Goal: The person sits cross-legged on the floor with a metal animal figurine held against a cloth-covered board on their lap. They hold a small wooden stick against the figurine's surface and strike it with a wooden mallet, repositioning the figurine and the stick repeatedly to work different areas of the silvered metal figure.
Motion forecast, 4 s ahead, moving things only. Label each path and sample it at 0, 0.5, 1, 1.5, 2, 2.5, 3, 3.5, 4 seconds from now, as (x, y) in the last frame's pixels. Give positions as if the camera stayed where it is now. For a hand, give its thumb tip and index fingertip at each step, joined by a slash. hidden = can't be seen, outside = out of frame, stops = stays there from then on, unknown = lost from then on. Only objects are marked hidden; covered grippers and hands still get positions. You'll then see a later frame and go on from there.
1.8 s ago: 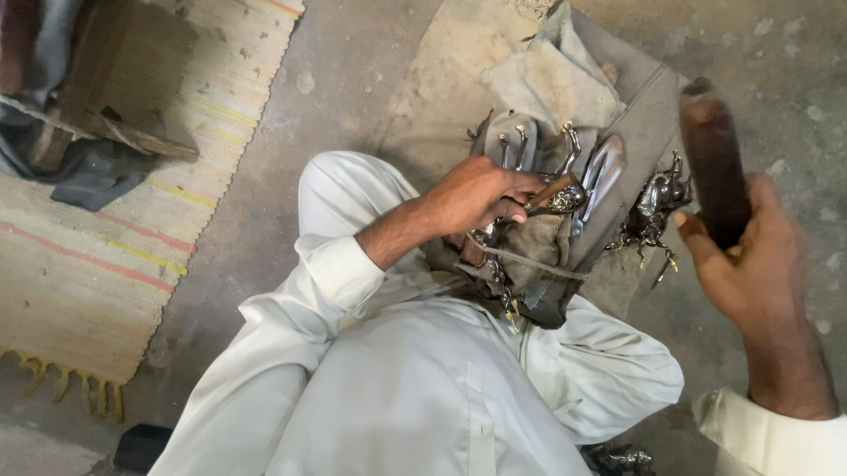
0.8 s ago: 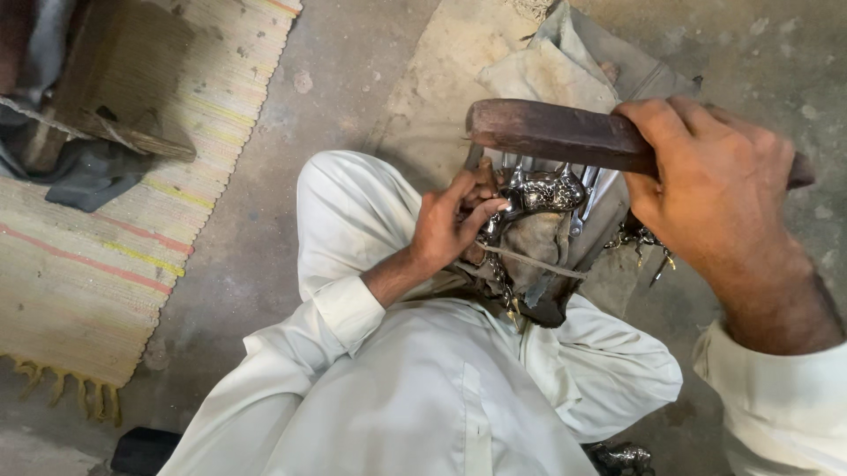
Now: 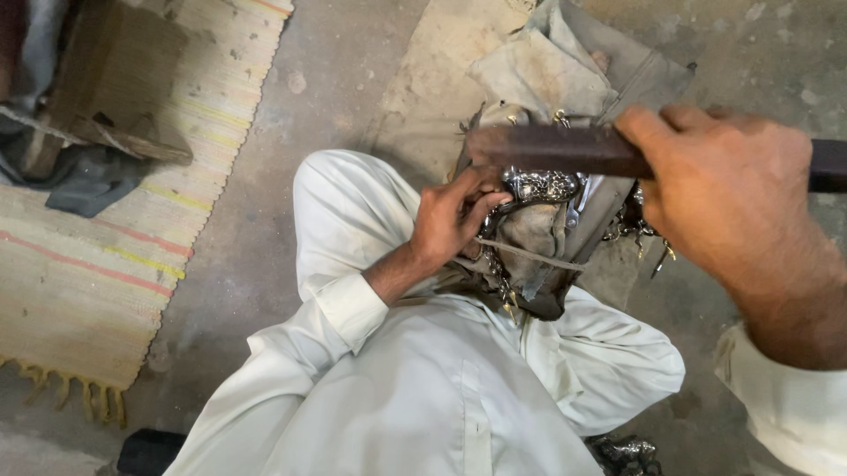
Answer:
dark wooden mallet: (629, 152) (649, 138) (640, 171) (651, 176) (661, 148) (679, 197) (693, 230) (651, 248) (660, 240)
small wooden stick: (486, 182) (480, 169) (490, 177) (498, 154) (519, 156) (554, 182) (566, 194) stops
silver animal figurine: (524, 189) (522, 187) (522, 190) (525, 186) (525, 186) (525, 193) (517, 201) (513, 205) (509, 204)
left hand: (501, 201)/(493, 177) (498, 193)/(482, 176) (503, 186)/(493, 169) (514, 186)/(498, 161) (519, 186)/(512, 153) (530, 200)/(550, 173) (530, 213)/(559, 189) stops
right hand: (652, 186)/(634, 135) (675, 166)/(679, 132) (666, 202)/(657, 158) (660, 202)/(670, 167) (685, 174)/(678, 124) (685, 223)/(702, 187) (656, 247)/(686, 246) (647, 272)/(664, 251) (659, 262)/(677, 254)

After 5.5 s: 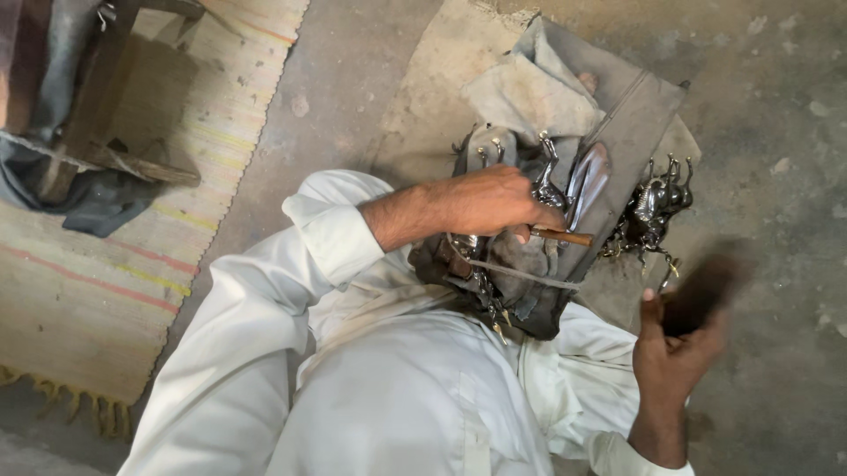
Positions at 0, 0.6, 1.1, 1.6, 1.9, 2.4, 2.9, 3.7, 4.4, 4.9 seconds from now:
dark wooden mallet: (701, 294) (591, 314) (579, 314) (602, 303) (625, 277) (662, 180) (651, 141) (640, 92) (585, 59) (641, 142)
small wooden stick: (561, 237) (430, 148) (441, 169) (530, 130) (553, 149) (556, 153) (533, 146) (490, 158) (479, 157) (538, 150)
silver animal figurine: (510, 225) (506, 206) (506, 206) (511, 204) (509, 208) (506, 214) (507, 215) (516, 215) stops
left hand: (528, 240)/(561, 228) (445, 183)/(444, 161) (455, 203)/(455, 174) (527, 173)/(534, 143) (536, 190)/(552, 152) (536, 192)/(544, 160) (524, 182)/(523, 153) (513, 181)/(488, 165) (502, 180)/(482, 170) (532, 185)/(538, 155)
right hand: (654, 296)/(694, 283) (567, 299)/(571, 297) (559, 289)/(558, 278) (587, 285)/(584, 268) (590, 284)/(600, 261) (661, 214)/(676, 176) (654, 166)/(661, 129) (640, 123)/(614, 73) (595, 88)/(591, 36) (627, 181)/(652, 150)

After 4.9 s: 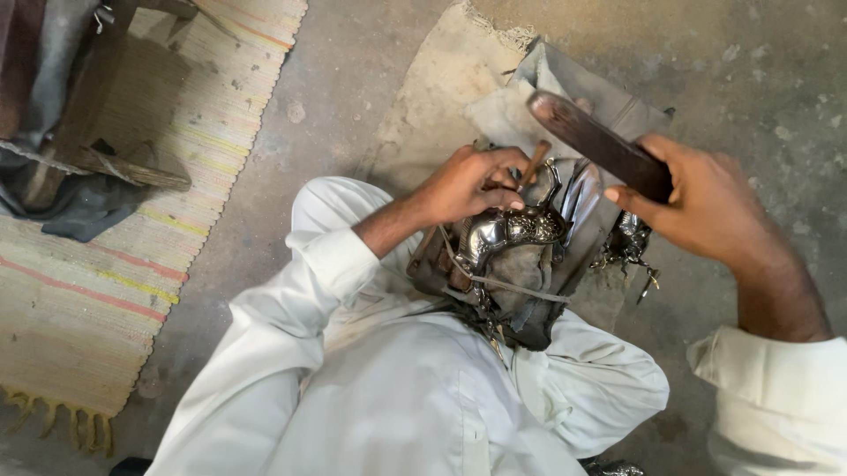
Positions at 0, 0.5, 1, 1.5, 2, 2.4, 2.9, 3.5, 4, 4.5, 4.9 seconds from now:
dark wooden mallet: (629, 161) (655, 164) (634, 115) (621, 112) (635, 144) (614, 115) (643, 181) (673, 215) (661, 172) (659, 204) (693, 224)
small wooden stick: (532, 165) (530, 162) (493, 156) (484, 172) (481, 175) (485, 181) (535, 175) (545, 189) (525, 171) (539, 181) (558, 203)
left hand: (525, 199)/(531, 170) (518, 201)/(525, 172) (507, 192)/(492, 169) (507, 198)/(483, 185) (506, 199)/(483, 189) (507, 202)/(483, 185) (528, 206)/(532, 180) (526, 215)/(537, 190) (519, 210)/(516, 180) (530, 215)/(531, 187) (540, 229)/(551, 201)
right hand: (615, 198)/(638, 170) (656, 195)/(668, 147) (630, 136)/(604, 91) (602, 142)/(577, 98) (636, 166)/(619, 123) (618, 145)/(612, 100) (636, 209)/(653, 181) (677, 237)/(684, 206) (662, 195)/(658, 151) (650, 236)/(672, 200) (662, 247)/(704, 235)

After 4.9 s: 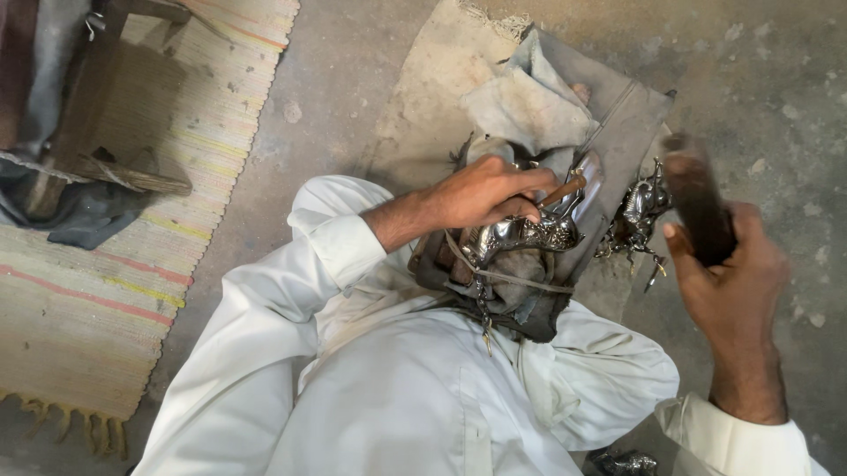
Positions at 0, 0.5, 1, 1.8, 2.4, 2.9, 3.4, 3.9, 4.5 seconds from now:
dark wooden mallet: (699, 209) (760, 237) (660, 277) (619, 284) (582, 298) (625, 214) (645, 185) (657, 185) (616, 167)
small wooden stick: (560, 193) (566, 199) (565, 227) (532, 164) (488, 178) (485, 182) (523, 192) (521, 189) (482, 202)
silver animal figurine: (516, 235) (515, 236) (514, 239) (516, 231) (519, 227) (524, 221) stops
left hand: (542, 220)/(552, 191) (540, 225)/(555, 199) (532, 236)/(562, 224) (527, 201)/(528, 171) (498, 212)/(492, 190) (507, 205)/(493, 185) (526, 211)/(530, 182) (523, 211)/(520, 188) (510, 209)/(490, 197)
right hand: (668, 234)/(710, 219) (693, 259)/(729, 243) (664, 297)/(676, 277) (593, 305)/(607, 288) (551, 297)/(558, 287) (609, 243)/(639, 219) (677, 219)/(660, 157) (686, 219)/(673, 160) (640, 179)/(615, 137)

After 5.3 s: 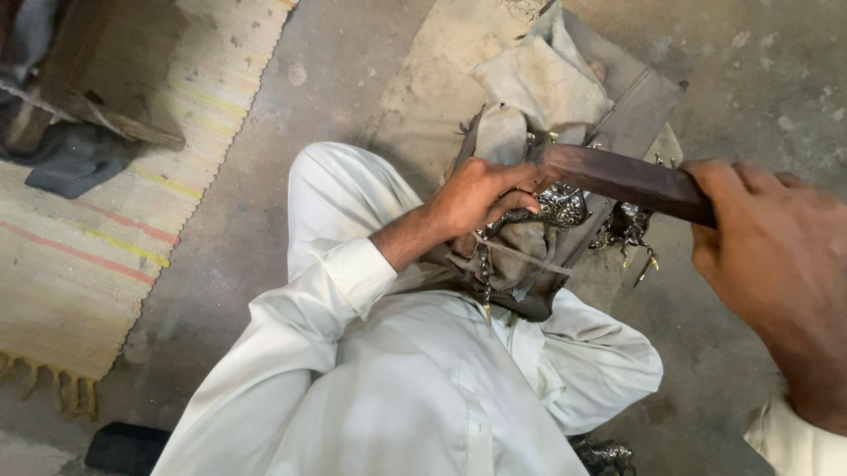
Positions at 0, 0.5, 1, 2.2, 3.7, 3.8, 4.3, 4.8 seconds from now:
dark wooden mallet: (668, 192) (692, 223) (727, 253) (631, 142) (660, 112) (659, 132) (688, 187) (784, 216)
small wooden stick: (540, 182) (559, 189) (571, 205) (496, 173) (506, 162) (512, 164) (555, 183) (569, 182)
left hand: (531, 204)/(542, 177) (537, 208)/(550, 187) (538, 214)/(571, 197) (517, 198)/(496, 181) (523, 188)/(512, 163) (525, 190)/(515, 163) (530, 198)/(560, 172) (535, 193)/(573, 179)
right hand: (706, 225)/(701, 174) (691, 247)/(711, 223) (679, 267)/(709, 256) (664, 168)/(643, 129) (685, 141)/(673, 76) (686, 167)/(673, 108) (719, 216)/(709, 174) (725, 246)/(757, 236)

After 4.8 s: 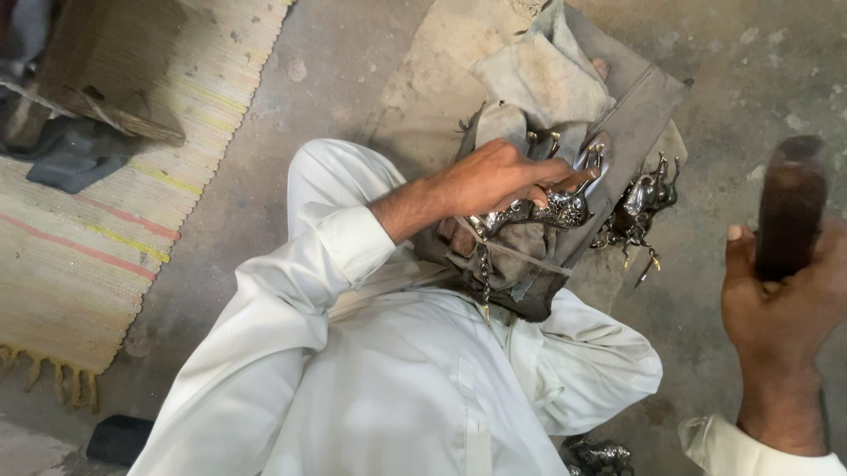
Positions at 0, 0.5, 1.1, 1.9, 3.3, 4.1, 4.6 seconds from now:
dark wooden mallet: (789, 218) (727, 192) (640, 128) (667, 198) (637, 124) (607, 234) (662, 281)
small wooden stick: (570, 181) (554, 174) (506, 157) (561, 189) (503, 165) (497, 141) (575, 211)
left hand: (536, 192)/(574, 178) (522, 191)/(553, 172) (519, 188)/(504, 168) (537, 201)/(566, 178) (516, 194)/(495, 174) (504, 184)/(508, 153) (539, 217)/(565, 202)
right hand: (728, 247)/(760, 238) (700, 225)/(744, 207) (661, 167)/(654, 107) (669, 219)/(686, 195) (647, 170)/(653, 100) (579, 264)/(593, 242) (633, 286)/(662, 280)

